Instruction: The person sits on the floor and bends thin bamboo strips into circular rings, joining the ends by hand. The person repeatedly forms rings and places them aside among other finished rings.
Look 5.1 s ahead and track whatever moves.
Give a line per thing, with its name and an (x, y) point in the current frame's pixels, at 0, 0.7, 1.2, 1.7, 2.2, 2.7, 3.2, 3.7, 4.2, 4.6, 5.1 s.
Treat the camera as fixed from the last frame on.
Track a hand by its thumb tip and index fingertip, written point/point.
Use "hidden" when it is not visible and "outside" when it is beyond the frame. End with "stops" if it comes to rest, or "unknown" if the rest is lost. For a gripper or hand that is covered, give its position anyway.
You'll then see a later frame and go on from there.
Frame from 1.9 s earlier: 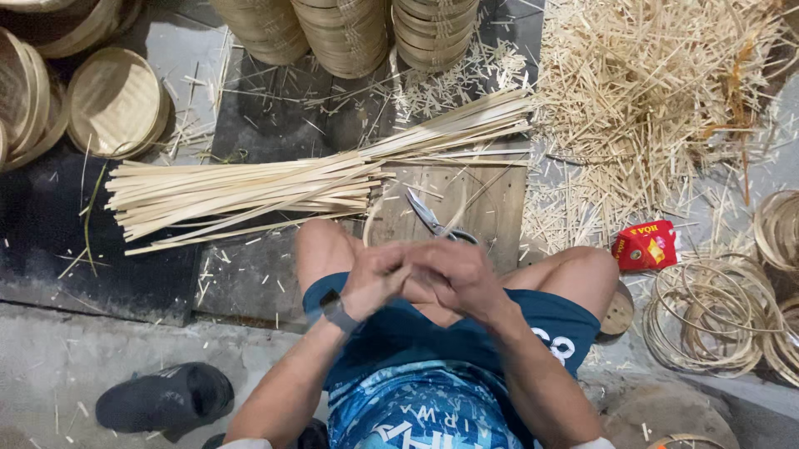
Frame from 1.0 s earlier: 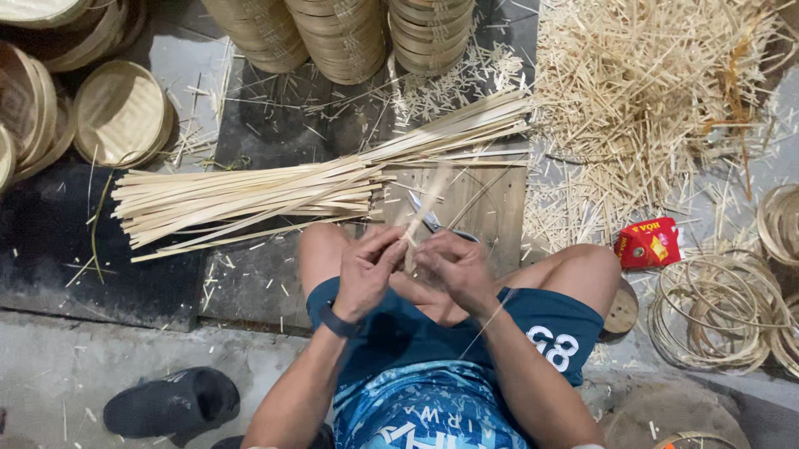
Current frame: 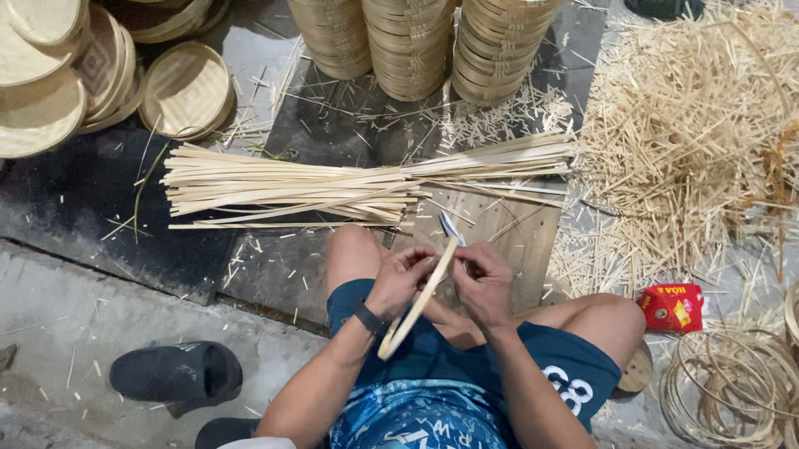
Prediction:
bamboo strip ring: (418, 297) (448, 293) (426, 265) (391, 210) (426, 265) (451, 334) (432, 343) hidden hidden hidden hidden
flat bamboo strip: hidden hidden hidden hidden hidden hidden hidden hidden (281, 232) (385, 240) (463, 265)
thin bamboo binding strip: hidden hidden (416, 305) (415, 320) (459, 233) (421, 287) (394, 314) hidden hidden hidden hidden
thin bamboo binding strip: hidden hidden hidden hidden hidden hidden hidden hidden hidden (516, 215) (486, 213)
left hand: (432, 260)/(436, 257) (410, 247)/(408, 243) (399, 257)/(406, 244) (408, 259)/(410, 248) (393, 240)/(402, 239) (420, 273)/(432, 283) (415, 252)/(416, 290) (341, 212)/(341, 214) (328, 218)/(328, 212) (394, 249)/(394, 241) (307, 276)/(308, 276)
right hand: (452, 257)/(452, 251) (460, 264)/(463, 242) (411, 263)/(415, 282) (409, 315)/(422, 329) (490, 254)/(488, 255) (435, 285)/(430, 273) (414, 296)/(414, 283) (613, 96)/(607, 83) (496, 248)/(491, 249) (496, 241)/(493, 234) (587, 248)/(631, 242)

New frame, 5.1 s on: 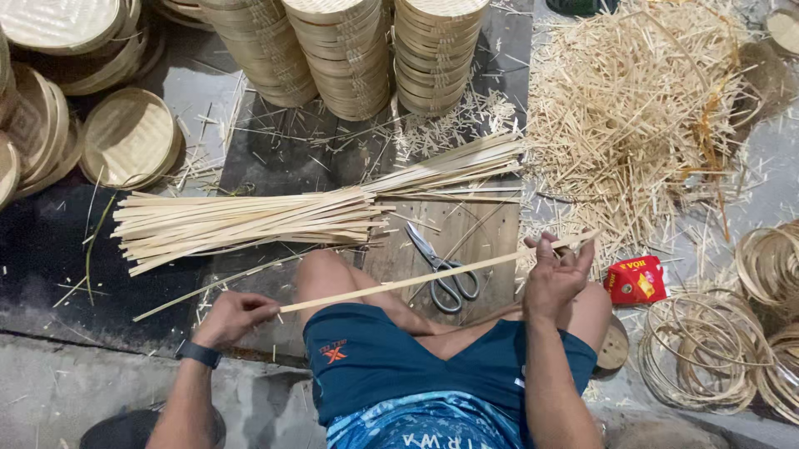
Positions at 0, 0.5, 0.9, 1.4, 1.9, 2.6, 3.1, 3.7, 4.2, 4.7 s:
flat bamboo strip: (431, 276) (334, 310) (331, 308) (328, 313) (332, 314) (339, 319) (363, 305) (370, 243) (395, 259) (347, 262)
thin bamboo binding strip: (444, 223) (409, 226) (346, 298) (330, 320) (347, 319) (348, 316) (395, 299) (379, 273) hidden hidden
left hand: (275, 310)/(276, 309) (182, 275)/(198, 265) (313, 268)/(309, 279) (334, 279)/(334, 293) (346, 288)/(349, 295) (351, 306)/(347, 318) (339, 282)/(348, 292) (349, 280)/(359, 275) (365, 292)/(377, 295) (376, 299)/(380, 294)
right hand: (544, 244)/(583, 232) (429, 226)/(450, 194) (367, 285)/(337, 276) (357, 293)/(328, 290) (359, 300)/(344, 293) (366, 308)/(356, 297) (389, 270)/(404, 281) (397, 281)/(400, 276) (392, 277)/(395, 273) (388, 286)/(390, 268)

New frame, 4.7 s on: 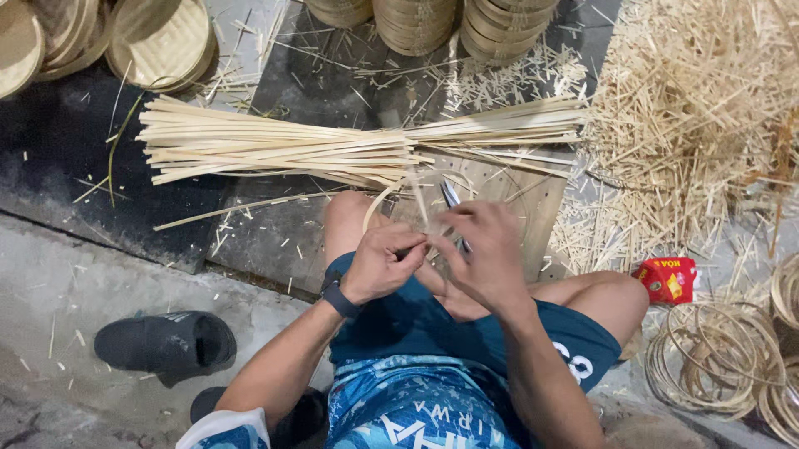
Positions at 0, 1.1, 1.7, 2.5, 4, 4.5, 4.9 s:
flat bamboo strip: (397, 206) (436, 214) (423, 206) (431, 214) (397, 278) (404, 298) (442, 242)
thin bamboo binding strip: hidden (436, 276) (525, 207) hidden hidden hidden hidden
left hand: (422, 250)/(426, 245) (422, 233)/(427, 232) (418, 250)/(428, 245) (421, 255)/(440, 243) (433, 246)/(437, 243) (419, 240)/(421, 257) (416, 231)/(416, 224)
right hand: (442, 239)/(447, 221) (437, 284)/(431, 275) (452, 257)/(451, 235) (446, 265)/(443, 253) (460, 244)/(467, 242) (445, 264)/(444, 258) (464, 253)/(465, 259)

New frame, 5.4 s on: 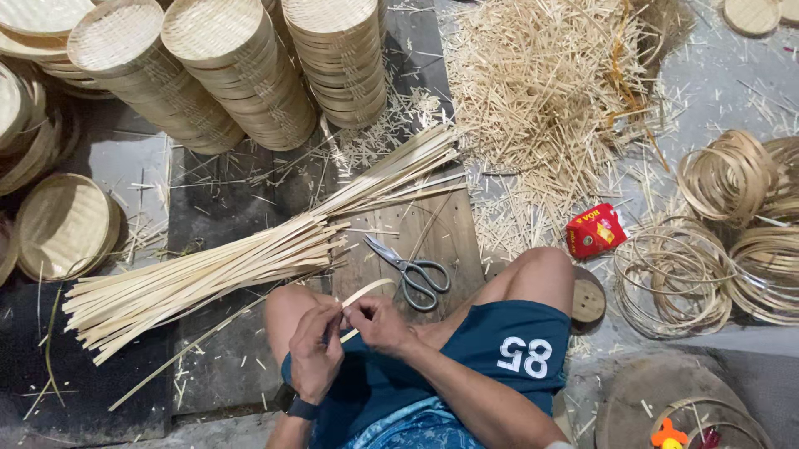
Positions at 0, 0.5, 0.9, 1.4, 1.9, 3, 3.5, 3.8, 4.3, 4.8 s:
flat bamboo strip: (362, 306) (353, 292) (308, 262) (412, 356) (408, 381) (376, 333) hidden hidden hidden hidden
flat bamboo strip: (196, 342) (196, 342) (196, 342) (196, 342) (196, 342) (196, 342) (196, 342) (196, 342) (205, 329) (278, 304)
left hand: (337, 321)/(336, 308) (337, 312)/(337, 302) (351, 315)/(356, 303) (358, 308)/(373, 315) (356, 285)/(380, 316) (332, 286)/(347, 304) (247, 291)/(258, 301) (243, 284)/(258, 286) (246, 290)/(250, 298) (280, 306)/(275, 299)
right hand: (348, 311)/(349, 322) (354, 340)/(373, 352) (405, 317)/(401, 337) (367, 319)/(371, 303) (377, 336)/(370, 323) (394, 286)/(389, 280) (446, 132)/(429, 134) (417, 262)/(413, 269) (421, 284)/(416, 293) (398, 264)/(390, 273)

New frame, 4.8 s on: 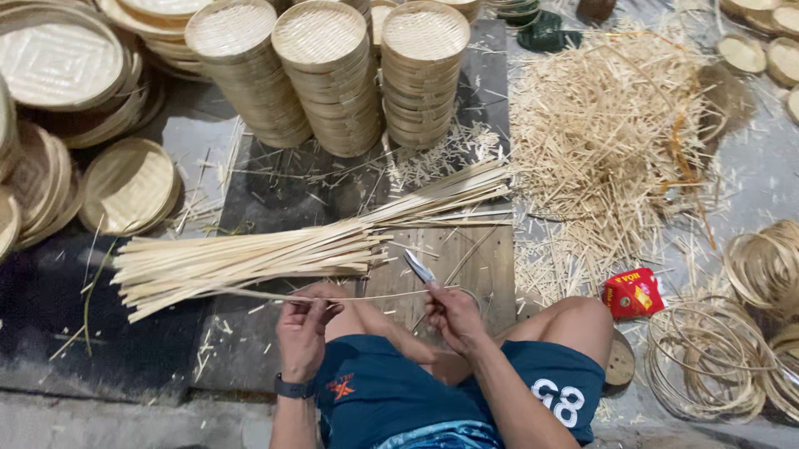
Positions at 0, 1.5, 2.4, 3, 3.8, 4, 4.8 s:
flat bamboo strip: (318, 299) (330, 355) (318, 356) (340, 347) (320, 318) (320, 312) (360, 294)
left hand: (319, 302)/(315, 294) (303, 328)/(299, 350) (342, 332)/(343, 342) (338, 352)/(344, 367) (273, 346)/(287, 352) (290, 341)/(305, 343) (363, 332)/(370, 328)
right hand: (435, 284)/(425, 292) (371, 294)/(376, 286) (357, 338)/(345, 332) (354, 349)/(347, 335) (415, 322)/(410, 315) (405, 323)/(405, 316) (388, 329)/(389, 328)

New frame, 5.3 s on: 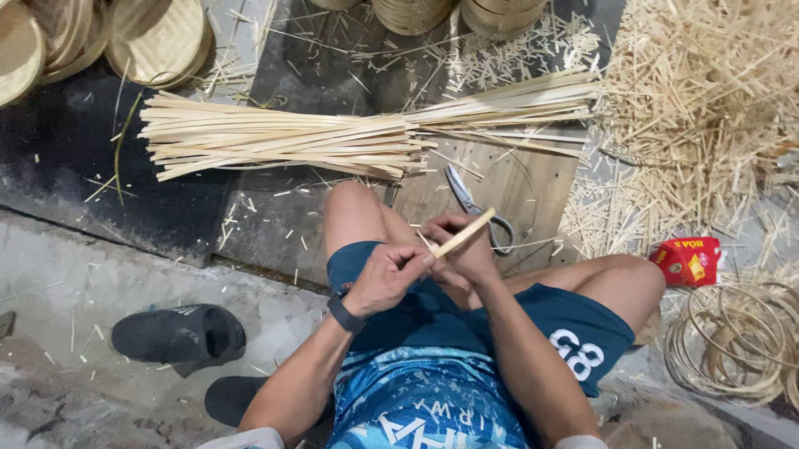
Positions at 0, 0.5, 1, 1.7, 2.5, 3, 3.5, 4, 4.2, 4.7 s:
flat bamboo strip: (462, 233) (424, 209) (540, 359) (423, 203) (431, 193) (459, 195) (492, 235) (443, 209) (468, 211) (481, 226)
thin bamboo binding strip: (518, 246) (503, 227) (472, 233) (545, 287) (485, 234) (457, 238) (451, 233) (451, 218) (457, 252) (554, 269)
left hand: (428, 257)/(434, 266) (426, 251)/(438, 246) (492, 352)/(491, 353) (353, 179)/(365, 183) (375, 193)/(387, 201) (437, 233)/(443, 233) (452, 257)/(460, 261) (452, 246)/(451, 247) (439, 233)/(447, 241) (444, 248)/(453, 246)
right hand: (427, 229)/(428, 228) (432, 246)/(432, 233) (436, 212)/(434, 226) (544, 252)/(573, 246) (492, 252)/(491, 242) (461, 244)/(465, 241) (455, 217)/(457, 218) (456, 235)/(459, 229) (481, 274)/(475, 274) (447, 233)/(438, 232)

